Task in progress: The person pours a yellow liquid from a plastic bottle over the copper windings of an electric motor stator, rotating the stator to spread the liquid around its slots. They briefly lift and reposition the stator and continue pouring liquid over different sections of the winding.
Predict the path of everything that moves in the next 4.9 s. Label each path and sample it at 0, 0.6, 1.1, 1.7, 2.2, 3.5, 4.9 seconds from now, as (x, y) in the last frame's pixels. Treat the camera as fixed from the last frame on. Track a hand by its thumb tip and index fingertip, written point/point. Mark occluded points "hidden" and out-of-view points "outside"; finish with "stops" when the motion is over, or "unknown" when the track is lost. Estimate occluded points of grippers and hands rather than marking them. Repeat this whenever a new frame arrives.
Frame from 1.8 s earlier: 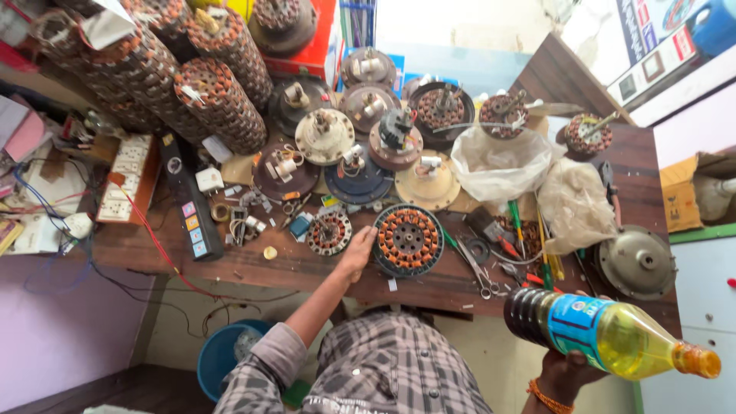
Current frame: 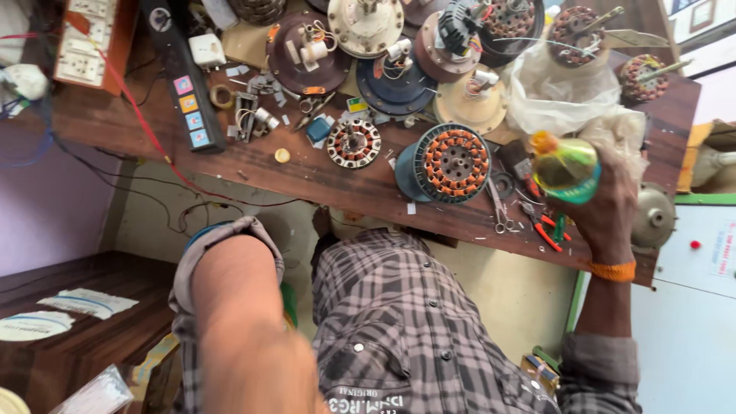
plastic bottle of yellow liquid with blue label: (566, 170) (558, 151) (549, 147) (555, 154) (559, 179) (539, 209) (560, 191)
left hand: outside (358, 194)/(339, 165) (356, 170)/(327, 140) (348, 169)/(316, 138) (361, 168)/(331, 135) (360, 169)/(325, 134) (372, 165)/(341, 132)
right hand: (543, 195)/(596, 150) (533, 179)/(553, 130) (523, 178)/(539, 124) (536, 185)/(545, 129) (541, 206)/(552, 149) (523, 240)/(525, 180) (546, 215)/(548, 163)

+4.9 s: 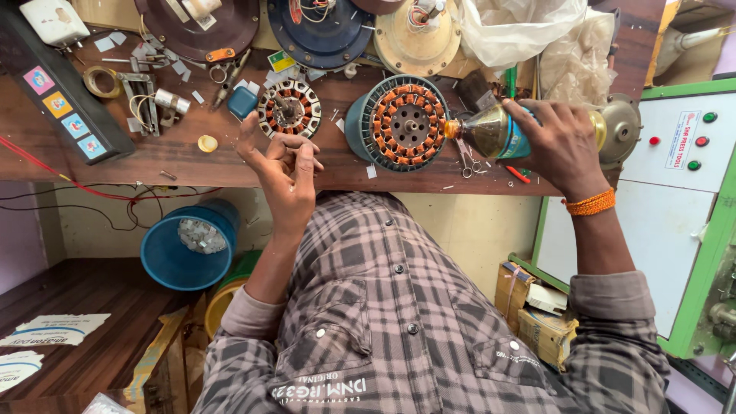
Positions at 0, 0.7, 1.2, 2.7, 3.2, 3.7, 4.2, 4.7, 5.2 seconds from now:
plastic bottle of yellow liquid with blue label: (520, 130) (519, 91) (504, 66) (502, 98) (490, 76) (506, 78) (516, 112) (511, 134) (505, 143)
copper-wound stator on blue spool stand: (406, 123) (406, 123) (406, 123) (406, 123) (407, 121) (410, 120) (415, 112) stops
left hand: (306, 145)/(257, 113) (307, 139)/(256, 109) (302, 138)/(246, 113) (357, 81)/(350, 67) (368, 120)/(360, 102) (374, 101)/(374, 107) (373, 118)/(384, 125) (374, 112)/(381, 114) (371, 110)/(383, 115)
right hand: (507, 157)/(505, 100) (511, 128)/(499, 62) (497, 107)/(482, 38) (498, 137)/(489, 65) (486, 118)/(467, 47) (504, 121)/(490, 49) (508, 145)/(508, 79) (500, 165)/(507, 102) (498, 175)/(498, 110)

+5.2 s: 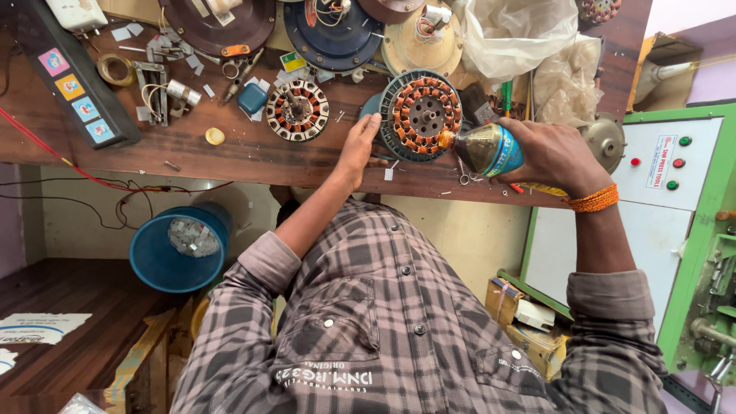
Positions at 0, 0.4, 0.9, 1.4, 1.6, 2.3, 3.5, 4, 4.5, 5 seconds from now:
plastic bottle of yellow liquid with blue label: (506, 152) (512, 139) (523, 119) (521, 99) (519, 92) (501, 75) (505, 182) (500, 152) (490, 144) (498, 154)
left hand: (377, 116)/(388, 122) (375, 115)/(389, 120) (381, 119)/(386, 129) (382, 119)/(386, 124) (375, 113)/(380, 113) (378, 116)/(380, 111) (370, 126)/(378, 123) (356, 154)/(357, 152) (337, 151)/(341, 149) (334, 152)/(337, 150)
right hand: (498, 183)/(500, 121) (503, 174)/(502, 108) (517, 154)/(511, 88) (514, 139)/(506, 68) (512, 132)/(505, 60) (495, 119)/(477, 46) (490, 201)/(521, 150) (488, 188)/(504, 118) (485, 181)/(482, 111) (498, 191)/(491, 121)

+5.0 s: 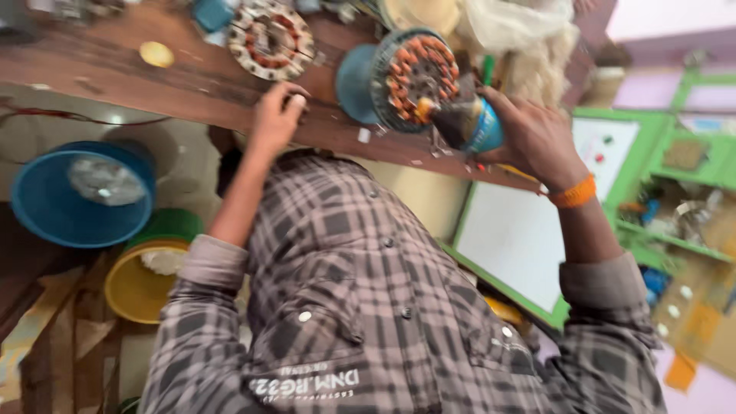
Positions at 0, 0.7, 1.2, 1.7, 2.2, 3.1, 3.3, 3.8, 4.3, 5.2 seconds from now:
plastic bottle of yellow liquid with blue label: (483, 127) (495, 119) (499, 106) (505, 75) (506, 67) (478, 143) (471, 153) (461, 161) (456, 149) (417, 185)
left hand: (301, 100)/(304, 97) (315, 93)/(320, 94) (319, 93)/(326, 97) (320, 88)/(325, 90) (306, 86)/(310, 86) (306, 94)/(310, 95) (304, 97)/(308, 100) (293, 98)/(297, 102) (266, 81)/(274, 83) (310, 91)/(314, 95)
right hand: (476, 164)/(483, 91) (479, 152)/(496, 84) (484, 143)/(501, 70) (491, 115)/(504, 37) (493, 109)/(502, 30) (462, 177)/(483, 112) (451, 186)/(478, 120) (441, 196)/(475, 131) (440, 186)/(469, 118) (393, 198)/(434, 178)

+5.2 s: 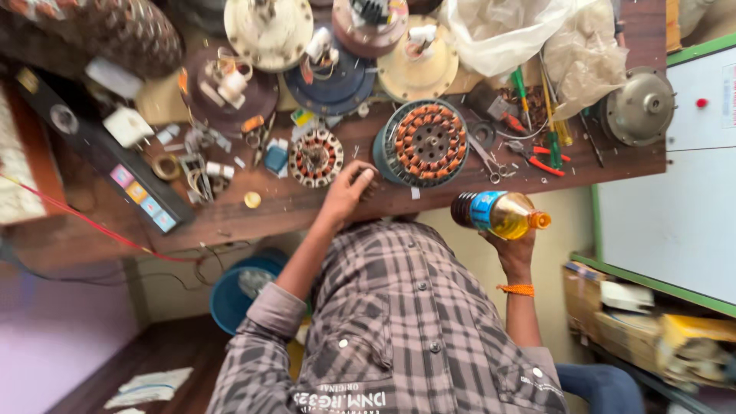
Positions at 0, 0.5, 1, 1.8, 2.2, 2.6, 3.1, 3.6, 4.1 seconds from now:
plastic bottle of yellow liquid with blue label: (498, 214) (482, 194) (478, 181) (491, 185) (492, 186) (494, 184) (499, 185) (504, 185) (543, 172)
copper-wound stator on blue spool stand: (428, 141) (428, 141) (428, 141) (428, 141) (428, 141) (452, 128) (423, 161) (408, 172) (426, 152)
left hand: (370, 173)/(375, 174) (353, 183)/(359, 185) (404, 218)/(409, 192) (442, 196)/(445, 163) (429, 186)/(428, 178) (384, 132)/(372, 106) (343, 168)/(339, 135) (350, 183)/(342, 156) (365, 164)/(367, 144)
right hand: (478, 233)/(514, 201) (458, 207)/(497, 180) (448, 193)/(500, 163) (463, 198)/(508, 169) (467, 201)/(509, 169) (468, 199)/(511, 167) (473, 201)/(516, 169) (473, 200)/(526, 165) (521, 183)/(564, 154)

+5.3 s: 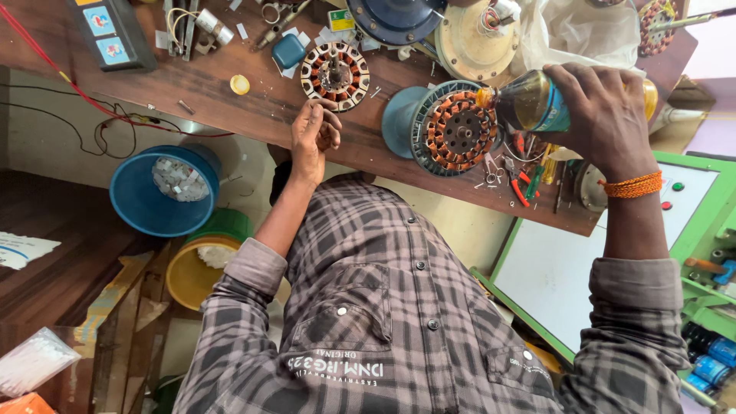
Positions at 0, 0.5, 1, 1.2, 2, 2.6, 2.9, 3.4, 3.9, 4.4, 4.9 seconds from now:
plastic bottle of yellow liquid with blue label: (560, 101) (562, 109) (566, 133) (562, 141) (546, 171) (536, 180) (528, 182) (540, 179) (541, 168) (550, 150) (554, 134)
right hand: (539, 138)/(553, 70) (542, 142)/(558, 75) (553, 168)/(565, 101) (549, 175)/(560, 109) (527, 200)/(543, 139) (512, 207)/(530, 147) (513, 207)/(524, 150) (518, 205)/(540, 149) (528, 197)/(541, 139) (536, 183)/(547, 120) (535, 167)/(551, 102)

